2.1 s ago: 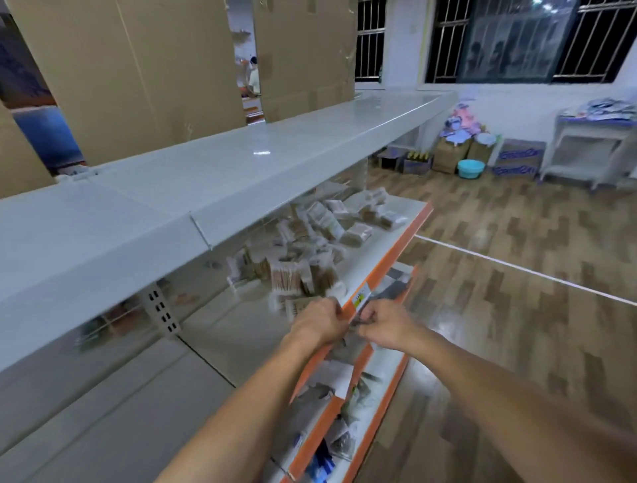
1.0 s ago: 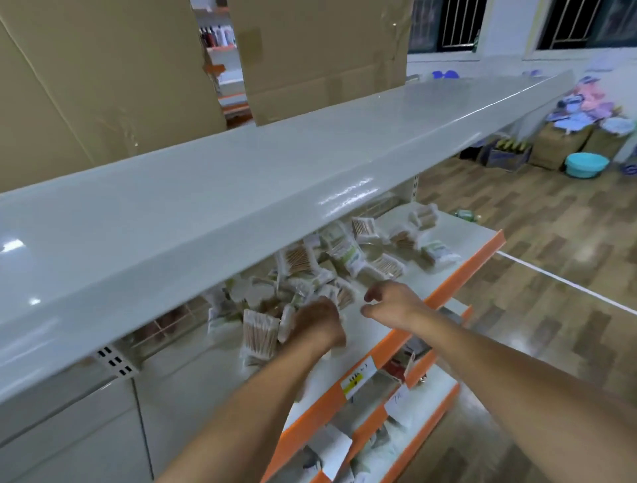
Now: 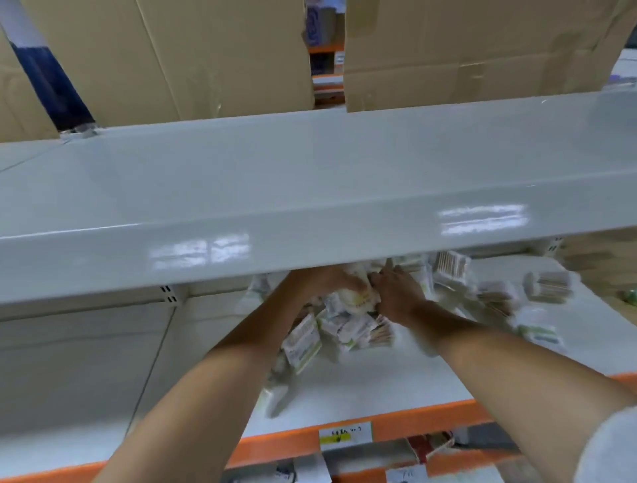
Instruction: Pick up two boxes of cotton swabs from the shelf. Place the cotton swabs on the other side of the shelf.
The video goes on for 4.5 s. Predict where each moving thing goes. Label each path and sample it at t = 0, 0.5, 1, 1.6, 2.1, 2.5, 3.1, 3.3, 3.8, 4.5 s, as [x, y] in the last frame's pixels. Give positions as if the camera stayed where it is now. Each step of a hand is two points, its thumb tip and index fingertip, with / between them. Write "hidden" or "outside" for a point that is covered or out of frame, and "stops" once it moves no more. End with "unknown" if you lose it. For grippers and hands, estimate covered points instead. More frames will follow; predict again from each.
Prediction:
heart-shaped cotton swab box: [356, 297] [357, 292] [361, 301] [359, 313] [358, 296] [364, 301] [321, 316] [285, 323] [176, 364] [8, 428]
heart-shaped cotton swab box: hidden [384, 286] [408, 299] [408, 319] [410, 310] [411, 312] [366, 311] [334, 313] [237, 340] [81, 390]
left hand: [367, 285]/[352, 265] [368, 273]/[342, 251] [371, 277]/[365, 275] [360, 282]/[349, 291] [356, 292]/[359, 295] [375, 299]/[362, 295] [333, 319]/[321, 308] [300, 323]/[286, 321] [187, 371]/[172, 353] [15, 431]/outside
right hand: [374, 307]/[371, 286] [375, 295]/[386, 288] [416, 302]/[407, 301] [410, 320]/[407, 317] [408, 310]/[398, 303] [404, 311]/[397, 306] [360, 315]/[370, 309] [330, 321]/[339, 312] [225, 354]/[239, 334] [58, 411]/[82, 382]

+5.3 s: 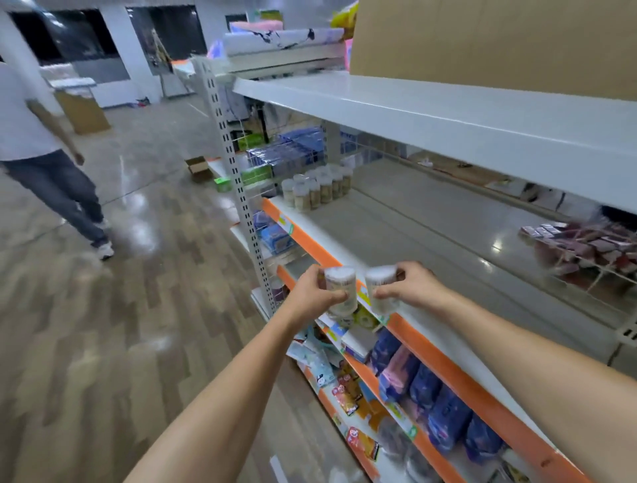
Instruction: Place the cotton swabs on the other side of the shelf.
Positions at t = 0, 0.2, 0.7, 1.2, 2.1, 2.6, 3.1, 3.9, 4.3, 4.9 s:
heart-shaped cotton swab box: [340, 290] [311, 263] [302, 216] [309, 196] [334, 183] [336, 172] [338, 172] [335, 169] [332, 165] hidden
heart-shaped cotton swab box: [382, 288] [349, 263] [332, 221] [328, 200] [342, 193] [340, 188] [343, 182] [343, 171] [346, 174] hidden
left hand: [346, 296]/[334, 277] [318, 272]/[307, 255] [310, 228]/[303, 216] [318, 208]/[320, 194] [342, 203]/[347, 191] [347, 183]/[354, 170] [345, 181]/[355, 173] [340, 179]/[354, 167] [338, 175]/[350, 165] [346, 189]/[355, 187]
right hand: [371, 292]/[392, 290] [342, 271]/[359, 265] [329, 233]/[339, 228] [330, 214]/[340, 209] [348, 211]/[362, 207] [347, 205]/[360, 205] [352, 196]/[368, 192] [353, 190]/[355, 188] [352, 192]/[366, 190] [358, 210]/[373, 209]

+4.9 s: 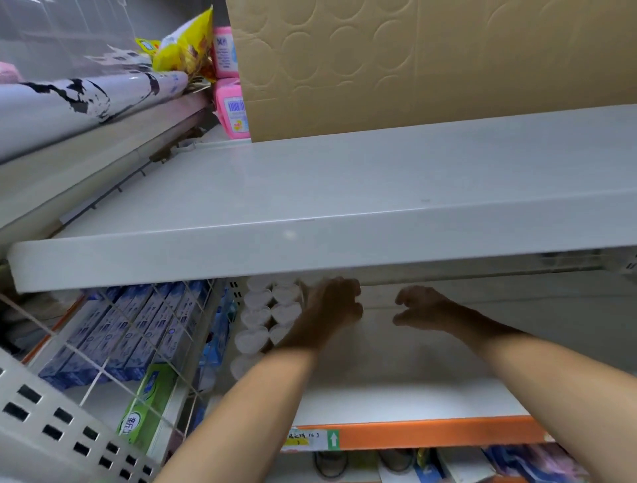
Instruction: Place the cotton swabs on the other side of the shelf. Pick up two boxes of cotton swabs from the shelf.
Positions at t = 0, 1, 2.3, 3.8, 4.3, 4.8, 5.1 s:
left hand: [357, 303]/[357, 290] [622, 366]/[607, 346] outside outside outside outside outside
right hand: [396, 319]/[396, 301] outside outside outside outside outside outside

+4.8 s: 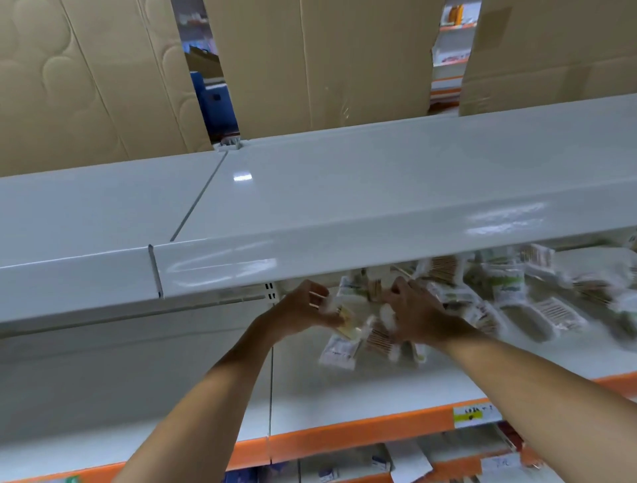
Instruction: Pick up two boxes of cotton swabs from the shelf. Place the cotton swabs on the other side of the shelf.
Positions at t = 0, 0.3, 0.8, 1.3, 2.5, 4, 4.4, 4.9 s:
heart-shaped cotton swab box: [341, 319] [333, 316] [337, 310] [334, 312] [201, 397] outside outside outside
heart-shaped cotton swab box: [389, 318] [386, 298] [403, 295] [388, 295] [253, 358] outside outside outside
left hand: [345, 323]/[330, 295] [340, 309]/[336, 291] [337, 295]/[347, 297] [347, 294]/[347, 294] [213, 379]/[207, 372] outside outside outside
right hand: [388, 336]/[378, 294] [380, 317]/[388, 288] [410, 266]/[391, 274] [370, 291]/[370, 288] [238, 369]/[249, 360] outside outside outside

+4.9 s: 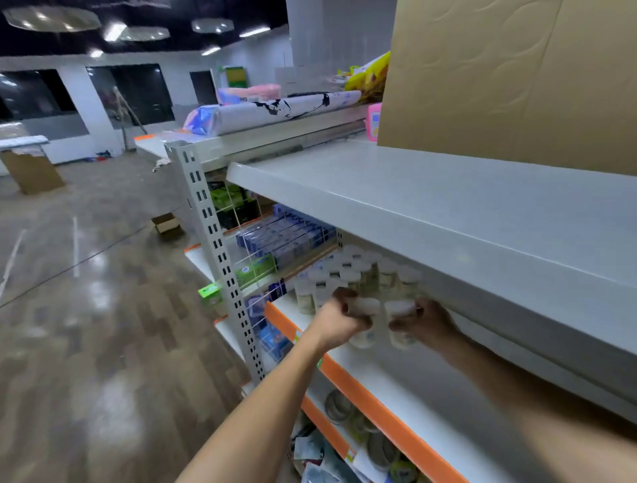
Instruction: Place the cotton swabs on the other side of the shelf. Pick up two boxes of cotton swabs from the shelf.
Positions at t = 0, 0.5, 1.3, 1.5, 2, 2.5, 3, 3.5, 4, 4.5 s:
heart-shaped cotton swab box: [363, 321] [375, 301] [385, 281] [384, 279] [382, 280] [382, 279] [378, 279] stops
heart-shaped cotton swab box: [401, 323] [403, 309] [400, 297] [400, 294] [395, 290] stops
left hand: [371, 323]/[357, 297] [378, 304]/[374, 277] [378, 284]/[383, 266] [375, 282]/[383, 263] [372, 281]/[381, 263] [373, 283]/[380, 264] [377, 280]/[383, 268] [412, 337]/[420, 327] [501, 429]/[508, 410] outside
right hand: [387, 330]/[398, 316] [393, 313]/[399, 303] [387, 302]/[408, 292] [385, 300]/[408, 291] [384, 296]/[404, 289] [385, 295]/[408, 289] [396, 310]/[420, 306] [430, 376]/[452, 364] outside outside

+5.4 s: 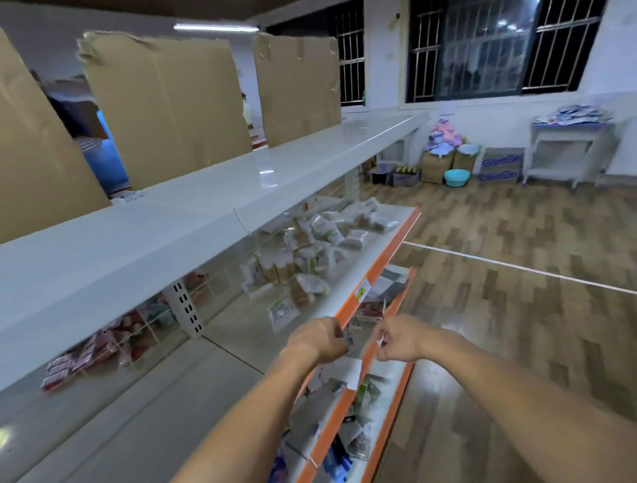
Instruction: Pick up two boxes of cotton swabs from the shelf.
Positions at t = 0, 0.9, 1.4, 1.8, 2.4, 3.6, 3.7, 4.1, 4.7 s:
clear cotton swab box: hidden hidden hidden [292, 254] [281, 270] [264, 283] [264, 281] [272, 268] [274, 270]
left hand: [345, 342]/[338, 335] [332, 262]/[322, 263] [308, 253]/[295, 254] [301, 260]/[289, 249] [284, 273]/[269, 268] [266, 276]/[249, 274] [267, 274]/[253, 272] [268, 257]/[266, 264] [272, 258]/[274, 262]
right hand: [376, 355]/[378, 342] [353, 265]/[350, 258] [352, 247]/[349, 245] [343, 242]/[335, 240] [315, 243]/[308, 240] [276, 247]/[283, 250] [279, 239]/[281, 246] [291, 237]/[287, 251] [293, 250]/[286, 258]

